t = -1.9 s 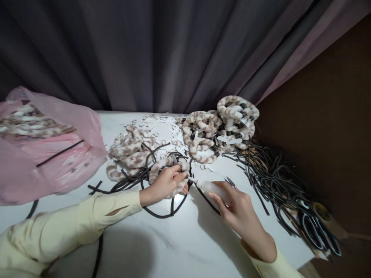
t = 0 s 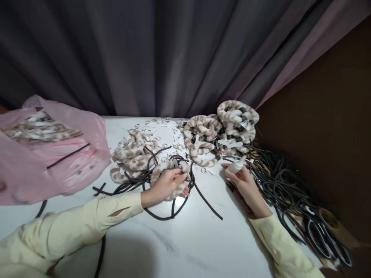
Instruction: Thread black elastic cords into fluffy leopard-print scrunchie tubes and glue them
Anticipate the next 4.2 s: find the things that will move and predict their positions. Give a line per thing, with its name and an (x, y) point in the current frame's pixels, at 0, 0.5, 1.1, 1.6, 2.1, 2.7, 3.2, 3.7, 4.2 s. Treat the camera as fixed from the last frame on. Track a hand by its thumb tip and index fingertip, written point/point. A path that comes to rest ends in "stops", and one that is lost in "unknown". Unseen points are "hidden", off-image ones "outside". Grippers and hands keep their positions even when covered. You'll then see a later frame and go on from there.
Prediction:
pink-handled thread snips: (235, 192) (235, 192) (228, 184) (205, 179) (197, 179) (196, 177) (194, 177) (194, 177) (200, 177)
fluffy leopard-print ring with black bindings: (170, 175) (178, 179) stops
left hand: (192, 173)/(185, 180) (192, 164)/(191, 172) (192, 163)/(193, 173) (191, 161)/(190, 168) (191, 164)/(190, 170) (189, 161)/(187, 173) (192, 160)/(190, 174) (193, 162)/(183, 170) (190, 161)/(184, 174)
right hand: (228, 169)/(228, 164) (240, 188)/(243, 189) (234, 183)/(228, 185) (204, 182)/(212, 189) (197, 181)/(202, 187) (196, 181)/(202, 189) (196, 179)/(201, 189) (195, 183)/(207, 196) (201, 180)/(206, 187)

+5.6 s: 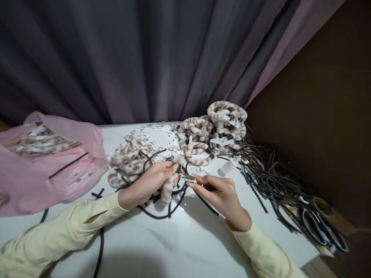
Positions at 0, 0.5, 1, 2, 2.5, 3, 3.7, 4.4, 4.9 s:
pink-handled thread snips: (191, 179) (192, 179) (191, 179) (190, 180) (189, 179) (187, 176) (181, 165) (187, 170) (190, 169)
fluffy leopard-print ring with black bindings: (170, 182) (170, 182) (171, 182) (172, 183) (174, 183) (175, 182) (175, 174) (175, 172) (182, 175)
left hand: (182, 164)/(176, 180) (181, 164)/(176, 181) (181, 164)/(176, 180) (184, 165)/(179, 178) (183, 165)/(173, 177) (183, 162)/(180, 176) (177, 156)/(181, 163) (180, 152)/(184, 160) (181, 153)/(186, 160)
right hand: (192, 184)/(199, 190) (193, 185)/(201, 192) (193, 184)/(200, 191) (194, 185)/(200, 193) (193, 185)/(193, 186) (190, 182)/(191, 182) (182, 171)/(184, 173) (190, 176)/(192, 184) (192, 175)/(201, 190)

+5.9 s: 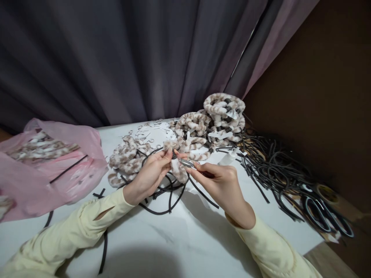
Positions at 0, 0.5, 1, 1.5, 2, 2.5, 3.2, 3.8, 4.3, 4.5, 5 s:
pink-handled thread snips: (189, 164) (186, 165) (184, 165) (183, 164) (183, 165) (180, 165) (197, 159) (207, 156) (194, 192) (196, 193) (197, 194)
fluffy leopard-print ring with black bindings: (177, 165) (178, 166) (178, 168) (177, 169) (177, 170) (176, 170) (176, 170) (177, 155) (173, 175) (173, 164) (217, 113)
left hand: (177, 151)/(180, 154) (179, 153)/(183, 154) (180, 155)/(184, 159) (179, 155)/(181, 160) (179, 155)/(180, 159) (179, 156)/(178, 161) (180, 154)/(183, 159) (182, 161)/(168, 164) (168, 148)/(169, 157) (172, 135)/(177, 146) (222, 107)/(222, 103)
right hand: (191, 169)/(203, 183) (187, 169)/(203, 185) (188, 170)/(197, 184) (186, 168)/(187, 176) (185, 169)/(188, 178) (180, 169)/(182, 168) (198, 164)/(210, 178) (206, 161)/(215, 169) (197, 197)/(199, 193) (197, 201)/(199, 194) (199, 203)/(200, 194)

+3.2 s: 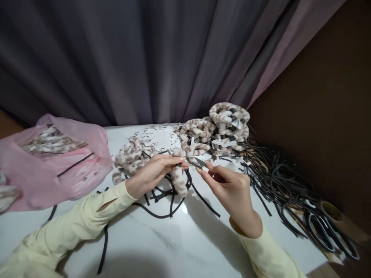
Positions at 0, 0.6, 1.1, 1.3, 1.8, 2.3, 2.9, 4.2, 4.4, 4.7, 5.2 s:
pink-handled thread snips: (202, 164) (211, 162) (197, 198) (200, 200) (202, 201) stops
fluffy leopard-print ring with black bindings: (179, 175) (181, 159) (176, 179) (177, 168) (223, 121) (230, 117) stops
fluffy leopard-print ring with white tag: (200, 151) (200, 151) (200, 151) (200, 151) (200, 151) (200, 151) (196, 160) (142, 144) (130, 212) (130, 234) (132, 233)
left hand: (185, 159)/(188, 163) (187, 166)/(174, 167) (175, 152)/(176, 161) (180, 140)/(185, 151) (228, 116)/(228, 113) (174, 163)/(158, 175) (122, 237)/(115, 262) (125, 242)/(118, 259) (104, 216)/(128, 236) (117, 232)/(127, 227) (107, 236)/(114, 236)
right hand: (203, 170)/(214, 185) (211, 168)/(219, 176) (198, 203)/(201, 199) (199, 208)/(201, 200) (201, 209)/(201, 200) (201, 209)/(201, 200) (203, 173)/(199, 164) (130, 130)/(137, 135) (109, 213)/(117, 209) unknown

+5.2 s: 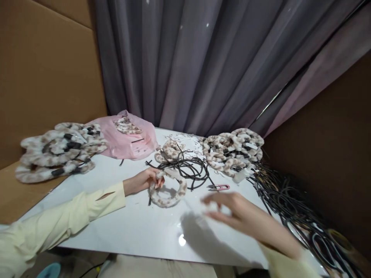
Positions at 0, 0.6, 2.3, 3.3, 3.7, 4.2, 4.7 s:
fluffy leopard-print ring with white tag: (168, 188) (174, 181) (173, 187) (172, 186) (167, 160) (182, 162) hidden
black elastic cord: hidden hidden hidden (170, 161) (176, 155) (212, 152) (191, 161)
left hand: (155, 183)/(160, 183) (160, 180)/(168, 176) (169, 182)/(167, 186) (169, 181)/(169, 185) (166, 156)/(174, 158) (181, 156)/(184, 156) unknown
right hand: (199, 201)/(196, 192) (182, 182)/(175, 175) (231, 178)/(227, 172) (171, 163)/(171, 162) (177, 153)/(176, 154) (210, 141)/(208, 138) (193, 158)/(189, 159)

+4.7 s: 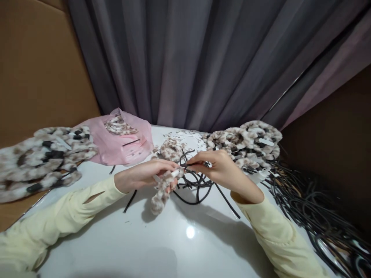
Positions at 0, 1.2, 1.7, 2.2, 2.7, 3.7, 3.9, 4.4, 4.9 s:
fluffy leopard-print ring with white tag: hidden (159, 182) (160, 183) (162, 184) (162, 187) (187, 189) (186, 189) (175, 178) (167, 175)
black elastic cord: (189, 169) (183, 174) (182, 173) (181, 172) (182, 176) (183, 186) (183, 184) (189, 166) (176, 170)
right hand: (192, 165)/(187, 167) (185, 176)/(179, 181) (186, 171)/(181, 173) (184, 172)/(179, 177) (185, 175)/(181, 181) (183, 176)/(178, 183) (185, 176)/(179, 184) (197, 163)/(186, 164) (177, 180)/(170, 167)

